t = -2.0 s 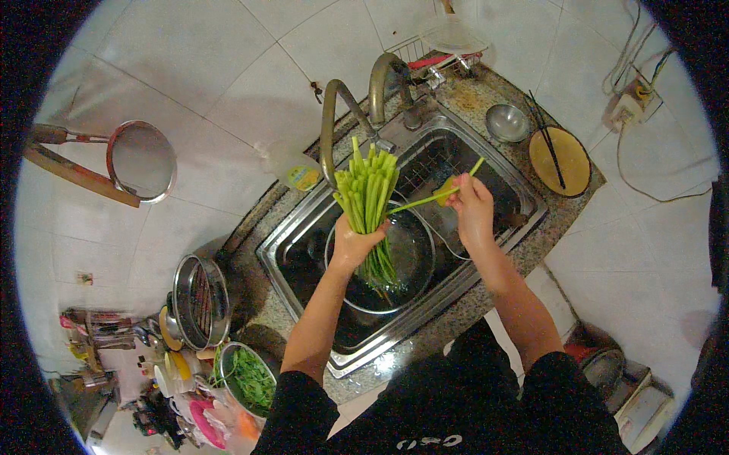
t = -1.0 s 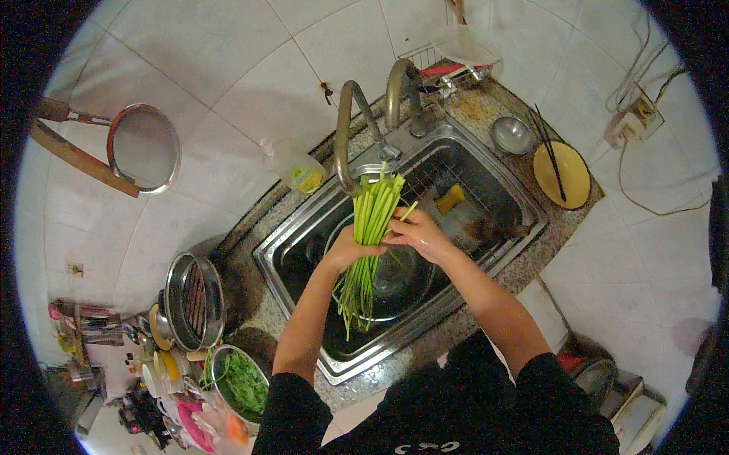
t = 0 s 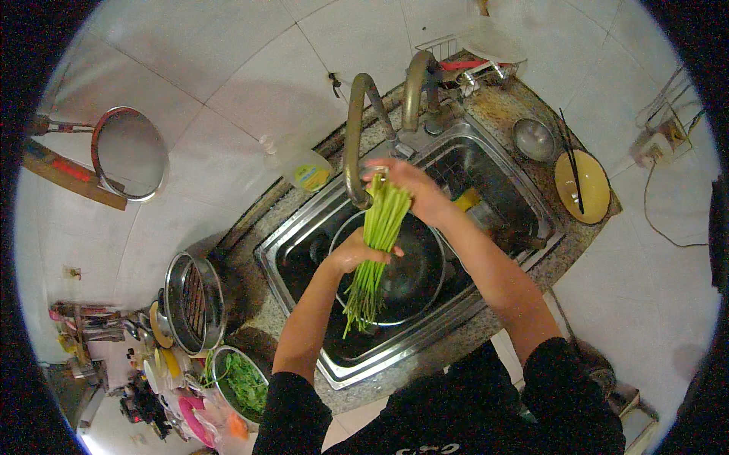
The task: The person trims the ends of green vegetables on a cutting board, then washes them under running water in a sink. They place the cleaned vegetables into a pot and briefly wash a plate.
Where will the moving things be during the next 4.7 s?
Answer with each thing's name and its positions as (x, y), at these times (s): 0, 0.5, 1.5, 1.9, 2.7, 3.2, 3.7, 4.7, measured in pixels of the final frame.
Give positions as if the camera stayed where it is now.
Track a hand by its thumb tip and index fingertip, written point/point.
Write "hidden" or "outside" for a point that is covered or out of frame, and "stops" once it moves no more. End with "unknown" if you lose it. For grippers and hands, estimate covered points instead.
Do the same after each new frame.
bunch of green vegetable stalks: (375, 245) (374, 257) (386, 241) (385, 233) (385, 238) (386, 242) (385, 230) (387, 226)
left hand: (390, 260)/(395, 237) (390, 267)/(392, 245) (402, 248)/(401, 228) (383, 250)/(360, 218) (413, 173)/(402, 171) (418, 188)/(420, 171) (408, 181)/(394, 143) (410, 181)/(399, 169)
right hand: (392, 178)/(375, 171) (354, 187)/(353, 188) (385, 225)/(378, 211) (377, 223)/(374, 210) (372, 232)/(372, 213) (374, 232)/(369, 224) (370, 222)/(369, 208) (373, 224)/(369, 211)

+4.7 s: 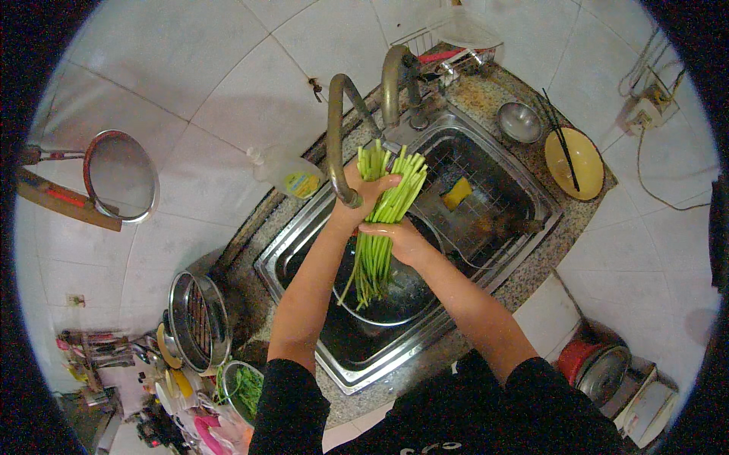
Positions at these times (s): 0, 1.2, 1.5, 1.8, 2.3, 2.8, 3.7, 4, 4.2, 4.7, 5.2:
bunch of green vegetable stalks: (379, 225) (380, 224) (381, 225) (384, 219) (415, 188) (427, 191) (424, 189) (392, 198) (378, 210) (396, 209) (387, 201)
left hand: (397, 177)/(386, 167) (383, 204)/(374, 178) (380, 207)/(373, 198) (389, 176)/(366, 141) (382, 230)/(378, 205) (386, 245)/(394, 226) (341, 220)/(344, 211) (390, 226)/(386, 191) (379, 225)/(379, 213) (393, 232)/(399, 199) (377, 240)/(368, 203)
right hand: (366, 225)/(361, 212) (372, 226)/(368, 207) (371, 226)/(367, 210) (373, 215)/(374, 202) (421, 166)/(416, 158) (441, 165)/(451, 152) (447, 158)/(445, 159) (390, 178)/(384, 173) (378, 200)/(376, 184) (404, 202)/(403, 191) (362, 206)/(371, 191)

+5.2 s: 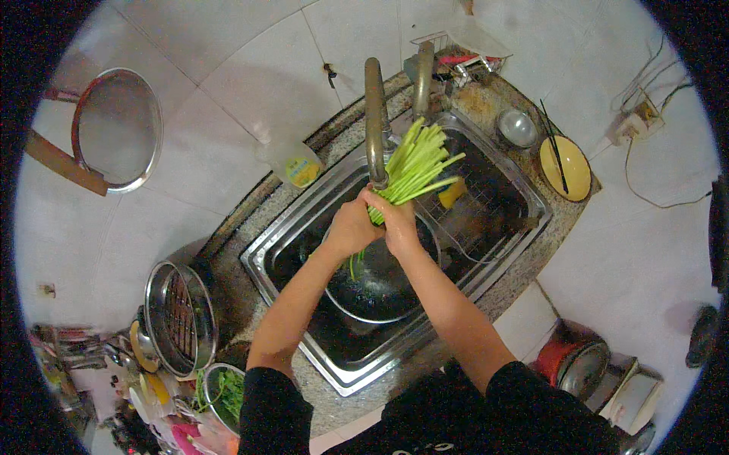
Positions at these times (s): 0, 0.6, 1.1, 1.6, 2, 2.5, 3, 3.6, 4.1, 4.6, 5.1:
bunch of green vegetable stalks: (393, 193) (366, 218) (385, 205) (411, 191) (412, 195) (421, 209) (448, 217) (508, 220) (510, 214) (511, 222) (524, 224)
left hand: (380, 232)/(372, 195) (362, 255)/(355, 227) (374, 238)/(370, 207) (394, 220)/(386, 182) (399, 218)/(401, 188) (400, 162)/(401, 165) (388, 166)/(393, 174) (427, 251)/(423, 247) (406, 304)/(403, 295) (339, 282)/(332, 259) (389, 317)/(388, 310)
right hand: (370, 196)/(378, 182) (382, 150)/(386, 140) (453, 166)/(443, 157) (396, 188)/(394, 176) (404, 179)/(401, 179) (440, 180)/(438, 181) (449, 204)/(449, 191) (538, 194)/(537, 176) (542, 191)/(541, 169) (550, 199)/(545, 173) (565, 202)/(565, 181)

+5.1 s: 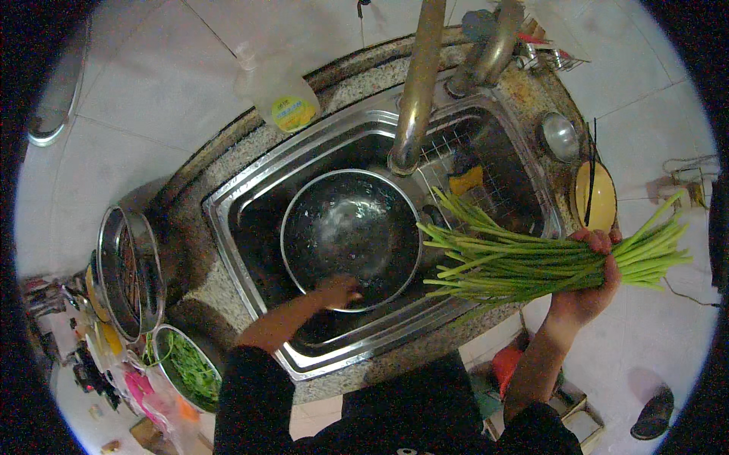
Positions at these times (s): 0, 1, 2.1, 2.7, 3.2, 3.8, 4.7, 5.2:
bunch of green vegetable stalks: (552, 264) (555, 289) (614, 310) (602, 306) (597, 302) (596, 298) (586, 295) (586, 286)
black two-handled wok: (351, 240) (349, 240) (344, 299) (318, 314) (308, 273) (351, 234) (350, 240) (350, 240)
left hand: (358, 295)/(358, 285) (338, 309)/(345, 300) (354, 289)/(310, 268) (317, 330)/(263, 303) (273, 354)/(277, 332) (341, 305)/(343, 302) (409, 149)/(407, 155) (357, 173)/(364, 183)
right hand: (608, 263)/(613, 235) (617, 287)/(619, 255) (632, 303)/(634, 284) (628, 297)/(627, 276) (627, 293)/(624, 276) (631, 290)/(630, 272) (619, 288)/(618, 272) (618, 279)/(619, 257)

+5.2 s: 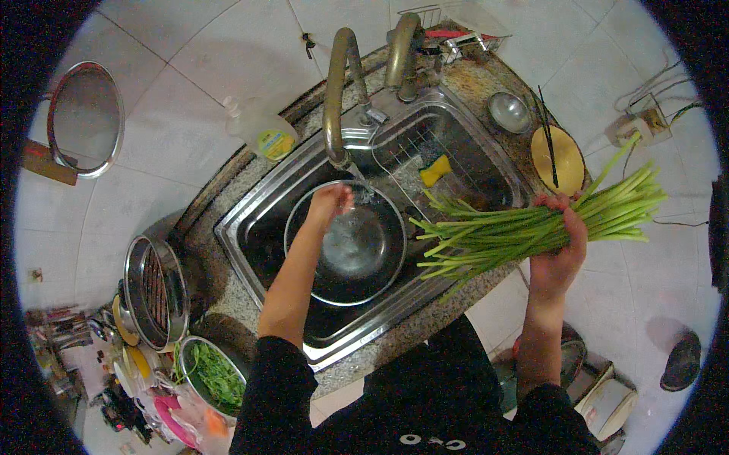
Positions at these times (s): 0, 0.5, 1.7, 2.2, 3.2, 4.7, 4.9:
bunch of green vegetable stalks: (539, 227) (544, 233) (525, 232) (531, 240) (528, 255) (582, 291) (582, 284)
black two-handled wok: (345, 242) (345, 242) (345, 242) (345, 242) (345, 242) (295, 297) (293, 270)
left hand: (341, 183)/(348, 191) (356, 150)/(357, 150) (365, 214)/(375, 214) (361, 275)/(361, 266) (403, 232)/(396, 225) (304, 280)/(258, 256) (277, 318)/(219, 297)
right hand: (568, 212)/(567, 194) (576, 220)/(570, 195) (559, 220)/(567, 190) (576, 229)/(588, 203) (576, 250)/(587, 220) (620, 296)/(625, 265) (623, 290)/(630, 256)

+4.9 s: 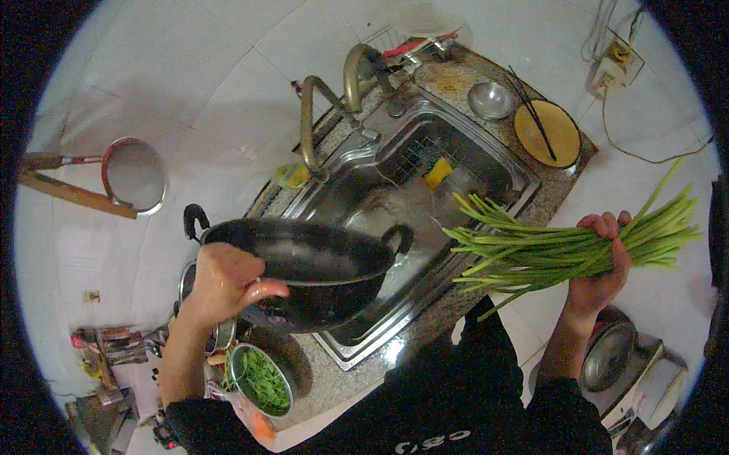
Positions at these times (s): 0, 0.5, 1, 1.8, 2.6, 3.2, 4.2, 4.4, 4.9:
bunch of green vegetable stalks: (569, 250) (555, 227) (464, 157) (447, 240) (341, 311) (344, 334) (332, 313) (313, 319) (310, 319)
black two-handled wok: (300, 267) (294, 316) (285, 321) (337, 361) (359, 350) (358, 365) (343, 333) (321, 338) (316, 338)
left hand: (282, 299)/(241, 285) (292, 348)/(253, 341) (301, 351)/(264, 348) (380, 409)/(357, 414) (402, 400)/(400, 394) (369, 412)/(370, 409) (306, 404)/(299, 405) (304, 413)/(298, 414) (301, 420)/(295, 420)
right hand: (617, 248)/(623, 210) (599, 206)/(597, 175) (464, 157)/(452, 134) (452, 209)/(445, 181) (304, 316)/(308, 306) (326, 337)/(330, 316) (411, 355)/(411, 345) (382, 362)/(381, 354) (373, 369)/(377, 363)

